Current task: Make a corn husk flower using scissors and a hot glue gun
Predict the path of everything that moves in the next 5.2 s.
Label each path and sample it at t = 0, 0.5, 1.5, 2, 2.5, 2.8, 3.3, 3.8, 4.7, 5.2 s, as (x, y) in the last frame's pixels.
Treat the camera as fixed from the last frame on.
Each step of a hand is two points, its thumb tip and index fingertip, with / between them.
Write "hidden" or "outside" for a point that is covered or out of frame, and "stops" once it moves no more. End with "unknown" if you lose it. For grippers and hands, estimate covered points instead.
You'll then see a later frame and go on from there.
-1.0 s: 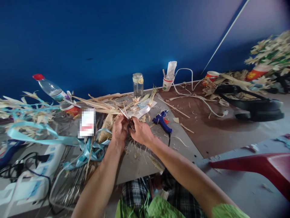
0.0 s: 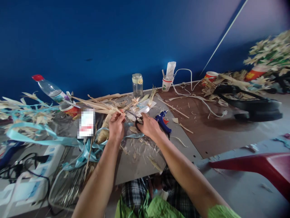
black-handled scissors: (137, 120) (138, 127) stops
small bunch of corn husk petals: (119, 111) (117, 106) (130, 108) (130, 108) (136, 115) stops
left hand: (125, 113)/(122, 110) (124, 113)/(123, 108) (131, 116)/(128, 114) (130, 116)/(127, 115) (136, 119)/(133, 119) (138, 120)/(135, 119) (140, 121)/(138, 122) (137, 122)/(137, 123) (125, 131)/(125, 132) (133, 122)/(132, 121)
right hand: (137, 123)/(141, 116) (140, 128)/(141, 115) (140, 126)/(138, 118) (138, 125)/(135, 126) (135, 118)/(139, 121) (136, 117)/(141, 121) (138, 115)/(143, 119) (139, 114)/(143, 119) (140, 113)/(144, 118) (140, 112)/(144, 117)

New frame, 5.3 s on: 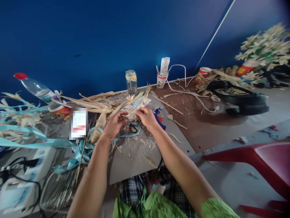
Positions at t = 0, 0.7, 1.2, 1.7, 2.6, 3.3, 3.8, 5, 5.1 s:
small bunch of corn husk petals: (131, 113) (132, 116) (132, 116) (131, 115) (128, 109) (123, 106) (123, 106) (117, 105) (117, 105)
left hand: (129, 121)/(129, 116) (134, 121)/(134, 119) (133, 123)/(132, 120) (132, 124)/(132, 120) (127, 120)/(127, 117) (124, 118)/(123, 114) (124, 118)/(123, 114) (120, 117)/(119, 113) (119, 117)/(119, 113)
right hand: (135, 110)/(138, 115) (133, 112)/(138, 117) (133, 113)/(138, 118) (133, 113)/(139, 119) (137, 116)/(138, 120) (141, 113)/(137, 113) (141, 107)/(142, 112) (138, 115)/(135, 116) (138, 115)/(134, 114)

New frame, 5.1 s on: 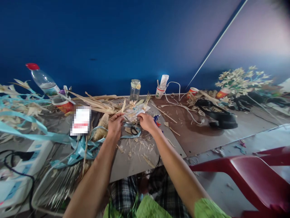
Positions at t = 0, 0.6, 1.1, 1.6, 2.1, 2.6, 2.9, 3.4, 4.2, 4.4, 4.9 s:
right hand: (140, 118)/(136, 117) (141, 118)/(138, 117) (138, 119)/(136, 118) (141, 114)/(140, 116) (148, 111)/(146, 110) (147, 115)/(145, 116) (143, 119)/(142, 113) (145, 114)/(145, 109) (152, 110)/(153, 106) (154, 109)/(154, 107) (141, 131)/(139, 131)

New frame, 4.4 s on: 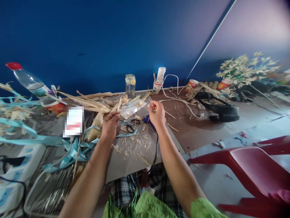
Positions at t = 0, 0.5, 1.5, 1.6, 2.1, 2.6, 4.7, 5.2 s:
blue hot glue gun: (148, 120) (148, 120) (148, 120) (148, 120) (150, 120) (158, 113) (137, 120) (136, 120)
small bunch of corn husk petals: (119, 105) (119, 105) (113, 104) (113, 104) (116, 104) (117, 105) hidden (121, 106)
right hand: (149, 106)/(150, 103) (137, 130)/(134, 129) (127, 121)/(125, 121) (131, 119)/(128, 119) (149, 126)/(154, 121) (157, 114)/(156, 113) (131, 123)/(134, 127) (131, 125)/(135, 129)

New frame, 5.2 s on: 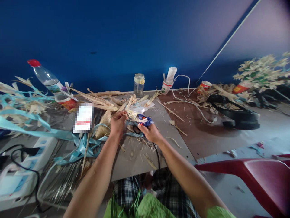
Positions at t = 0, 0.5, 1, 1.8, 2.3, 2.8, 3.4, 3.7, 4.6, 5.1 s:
blue hot glue gun: (145, 121) (146, 121) (146, 121) (145, 120) (146, 121) (155, 116) (158, 123) (162, 122) stops
right hand: (139, 125)/(142, 129) (140, 123)/(143, 128) (140, 124)/(144, 129) (139, 125)/(142, 130) (139, 124)/(144, 129) (147, 119)/(145, 120) (159, 128)/(161, 123) (152, 116)/(149, 113) (139, 115)/(141, 118) (133, 118)/(133, 119)

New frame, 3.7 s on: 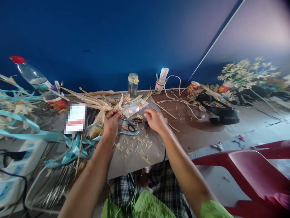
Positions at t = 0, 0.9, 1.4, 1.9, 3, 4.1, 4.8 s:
small bunch of corn husk petals: (121, 102) (121, 103) (121, 103) (122, 103) (129, 104) (130, 104) (131, 106)
left hand: (122, 113)/(120, 112) (122, 112)/(121, 112) (122, 113)/(120, 112) (123, 113)/(121, 112) (129, 115)/(126, 114) (130, 115)/(127, 114) (131, 116)/(129, 115)
right hand: (146, 115)/(143, 112) (134, 114)/(135, 117) (128, 117)/(128, 118) (137, 112)/(138, 117) (134, 113)/(135, 114) (139, 110)/(139, 112) (130, 119)/(132, 117)

